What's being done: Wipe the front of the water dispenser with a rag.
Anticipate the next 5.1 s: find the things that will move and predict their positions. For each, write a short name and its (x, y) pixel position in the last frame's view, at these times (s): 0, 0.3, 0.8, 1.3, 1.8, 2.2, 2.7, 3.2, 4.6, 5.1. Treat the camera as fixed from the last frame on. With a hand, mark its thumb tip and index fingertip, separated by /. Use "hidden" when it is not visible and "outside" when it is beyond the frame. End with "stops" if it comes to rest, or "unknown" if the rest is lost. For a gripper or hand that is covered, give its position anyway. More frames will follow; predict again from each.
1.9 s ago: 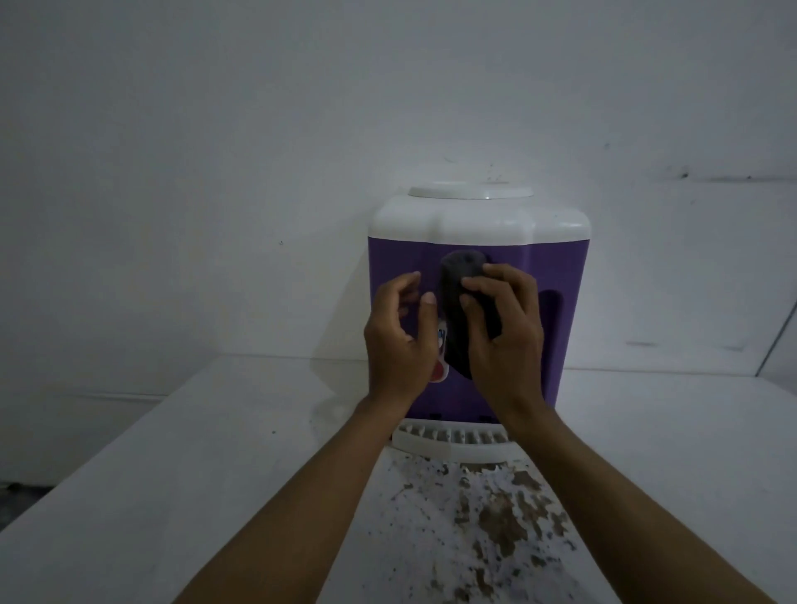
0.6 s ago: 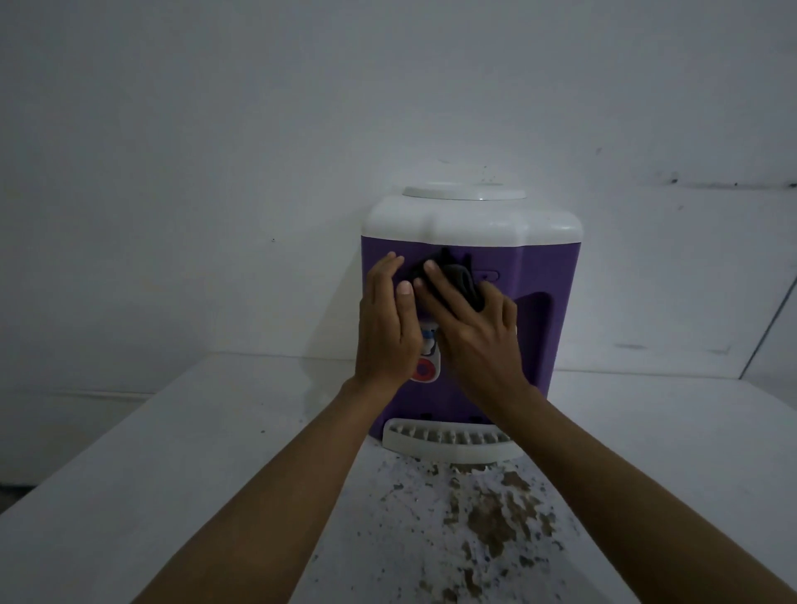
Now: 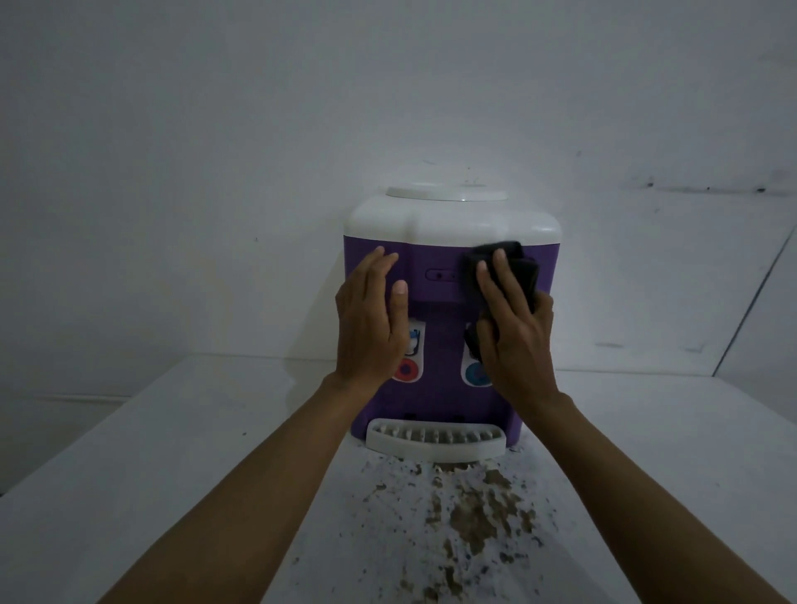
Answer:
dark gray rag: (501, 284) (529, 270) (534, 276) (547, 329) (545, 323) (526, 397) (532, 369) (499, 428) (467, 319) (466, 318)
left hand: (398, 282)/(394, 258) (439, 280)/(435, 245) (468, 287)/(461, 242) (467, 286)/(460, 244) (468, 301)/(463, 262) (455, 310)/(451, 271) (441, 309)/(441, 271) (435, 306)/(434, 270) (380, 290)/(380, 257) (370, 288)/(373, 259)
right hand: (488, 311)/(487, 266) (509, 291)/(521, 245) (517, 297)/(527, 252) (530, 336)/(552, 296) (529, 325)/(555, 288) (514, 395)/(544, 362) (515, 370)/(553, 336) (508, 410)/(524, 399) (485, 317)/(481, 294) (477, 307)/(472, 294)

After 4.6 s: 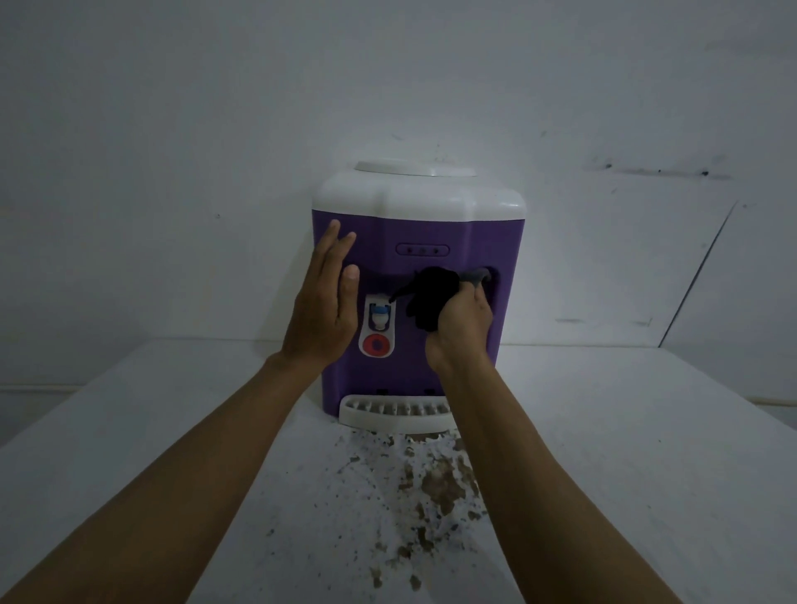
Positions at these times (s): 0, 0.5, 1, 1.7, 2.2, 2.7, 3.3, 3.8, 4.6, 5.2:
dark gray rag: (436, 294) (435, 293) (361, 293) (332, 302) (345, 289) (328, 382) (366, 378) (419, 364) (418, 318) (413, 322)
left hand: (351, 264)/(349, 232) (339, 262)/(343, 233) (295, 240)/(317, 215) (279, 239)/(318, 221) (303, 258)/(323, 236) (318, 280)/(332, 260) (328, 297)/(336, 276) (338, 299)/(344, 278) stops
right hand: (454, 292)/(450, 270) (446, 281)/(442, 269) (384, 285)/(377, 270) (352, 294)/(344, 285) (328, 310)/(347, 272) (338, 364)/(351, 331) (373, 411)/(361, 371) (414, 394)/(412, 343) (408, 355)/(410, 300) (406, 356)/(407, 305)

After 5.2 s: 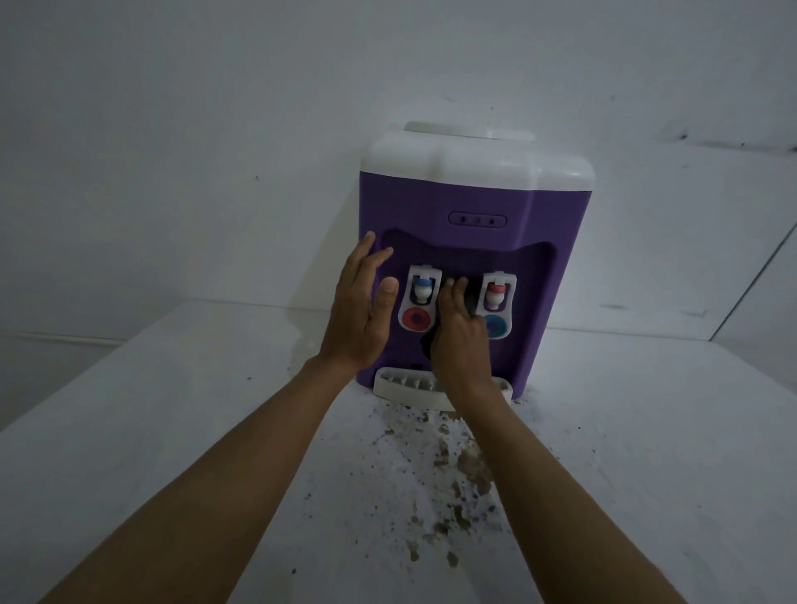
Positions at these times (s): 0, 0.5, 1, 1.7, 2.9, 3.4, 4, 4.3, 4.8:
dark gray rag: (456, 299) (486, 354) (524, 331) (537, 289) (516, 344) (512, 345) (484, 351) (449, 345) (400, 363)
white slotted drip tray: (440, 390) (440, 390) (440, 390) (440, 390) (450, 392) (447, 424) (439, 446) stops
left hand: (390, 272)/(390, 248) (388, 272)/(388, 248) (393, 274)/(390, 248) (403, 281)/(394, 252) (451, 397)/(454, 387) (444, 430)/(447, 425) (434, 409)/(435, 389) (367, 358)/(361, 334) (354, 352)/(356, 331)
right hand: (446, 333)/(451, 280) (473, 380)/(465, 343) (515, 369)/(505, 344) (542, 326)/(534, 306) (525, 384)/(503, 341) (528, 387)/(503, 346) (500, 389)/(472, 347) (465, 372)/(433, 340) (427, 393)/(394, 378)

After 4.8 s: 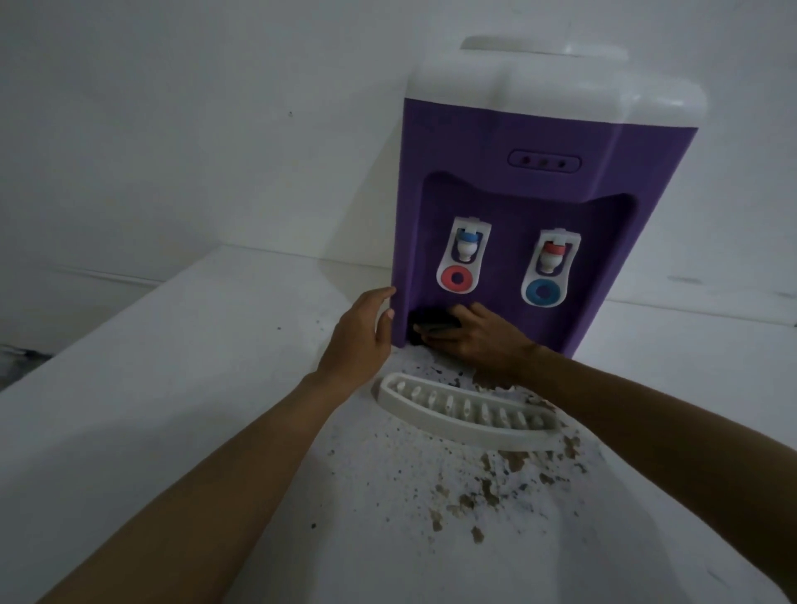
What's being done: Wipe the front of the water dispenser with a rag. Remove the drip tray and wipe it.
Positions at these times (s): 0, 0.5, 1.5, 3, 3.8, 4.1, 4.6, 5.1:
dark gray rag: (435, 324) (439, 317) (447, 323) (579, 370) (630, 411) (648, 407) (649, 411) (607, 412)
left hand: (386, 309)/(391, 286) (389, 308)/(392, 286) (398, 309)/(395, 287) (494, 348)/(488, 335) (602, 353)/(611, 351) (626, 360)/(637, 353) (620, 360)/(625, 360) (502, 397)/(486, 367)
right hand: (462, 357)/(427, 338) (458, 337)/(425, 323) (474, 360)/(443, 342) (575, 370)/(553, 342) (658, 379)/(661, 359) (683, 364)/(687, 353) (668, 377)/(659, 374) (594, 385)/(589, 379)

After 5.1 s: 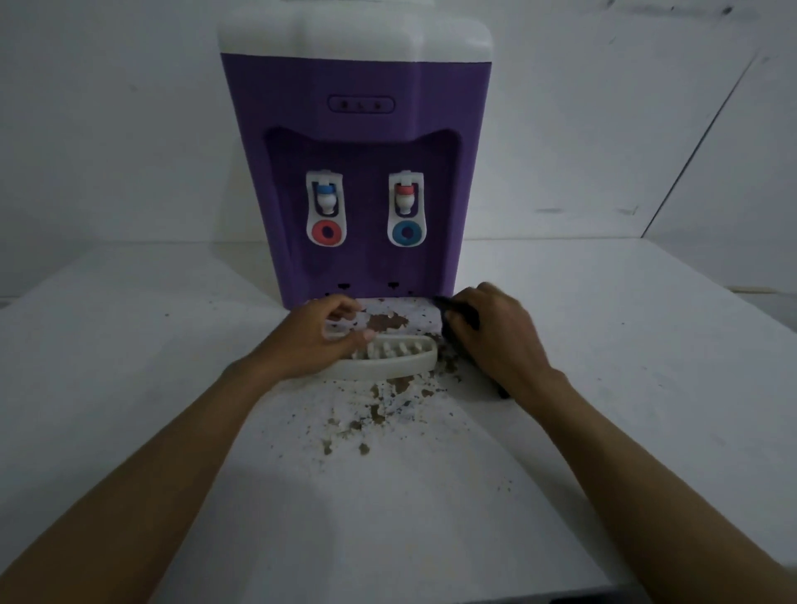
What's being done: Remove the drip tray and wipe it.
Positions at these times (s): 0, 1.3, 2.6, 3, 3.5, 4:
dark gray rag: (466, 326) (452, 359) (406, 371) (389, 368) (408, 365) (460, 355)
white slotted drip tray: (359, 355) (359, 352) (344, 359) (336, 373) (348, 356) (359, 350)
left hand: (375, 332)/(365, 311) (336, 377)/(322, 320) (321, 394)/(310, 330) (323, 391)/(310, 328) (340, 387)/(326, 335) (338, 386)/(325, 333)
right hand: (451, 306)/(450, 302) (406, 317)/(398, 313) (332, 333)/(324, 332) (309, 347)/(299, 345) (385, 310)/(378, 312) (436, 286)/(442, 288)

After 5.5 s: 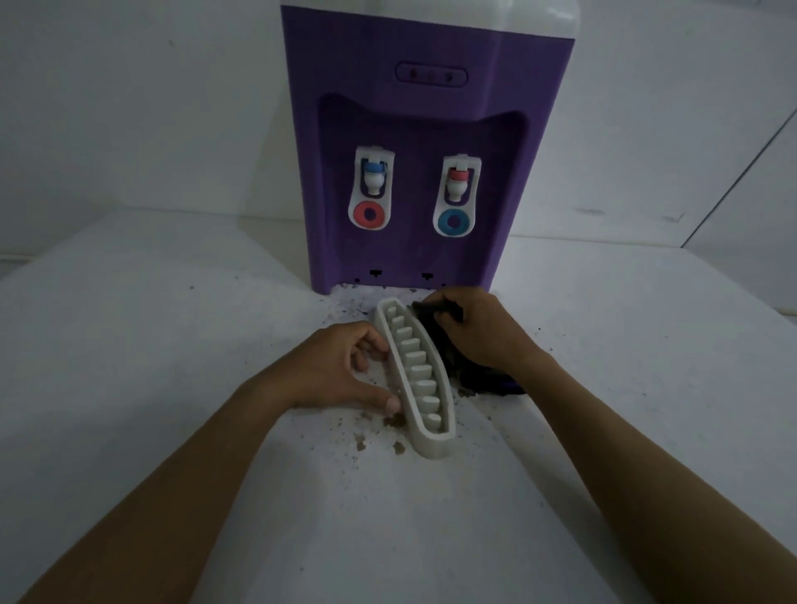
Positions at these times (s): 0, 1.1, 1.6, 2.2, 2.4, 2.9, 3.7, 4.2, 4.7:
dark gray rag: (470, 359) (503, 388) (527, 430) (521, 422) (507, 401) (525, 392) (479, 397) (464, 428) (494, 401)
white slotted drip tray: (416, 374) (416, 373) (415, 374) (403, 367) (404, 345) (402, 353) (390, 366) (393, 366) (398, 376)
left hand: (401, 408)/(392, 349) (402, 377)/(387, 294) (401, 378)/(387, 296) (381, 371)/(358, 306) (379, 360)/(349, 316) (378, 391)/(367, 344) (375, 429)/(389, 345) (377, 429)/(389, 348) (382, 357)/(383, 342)
right hand: (440, 311)/(421, 305) (475, 373)/(446, 371) (507, 419)/(474, 421) (497, 376)/(467, 373) (498, 362)/(477, 354) (486, 337)/(473, 332) (403, 384)/(385, 367) (409, 391)/(384, 377) (441, 346)/(426, 349)

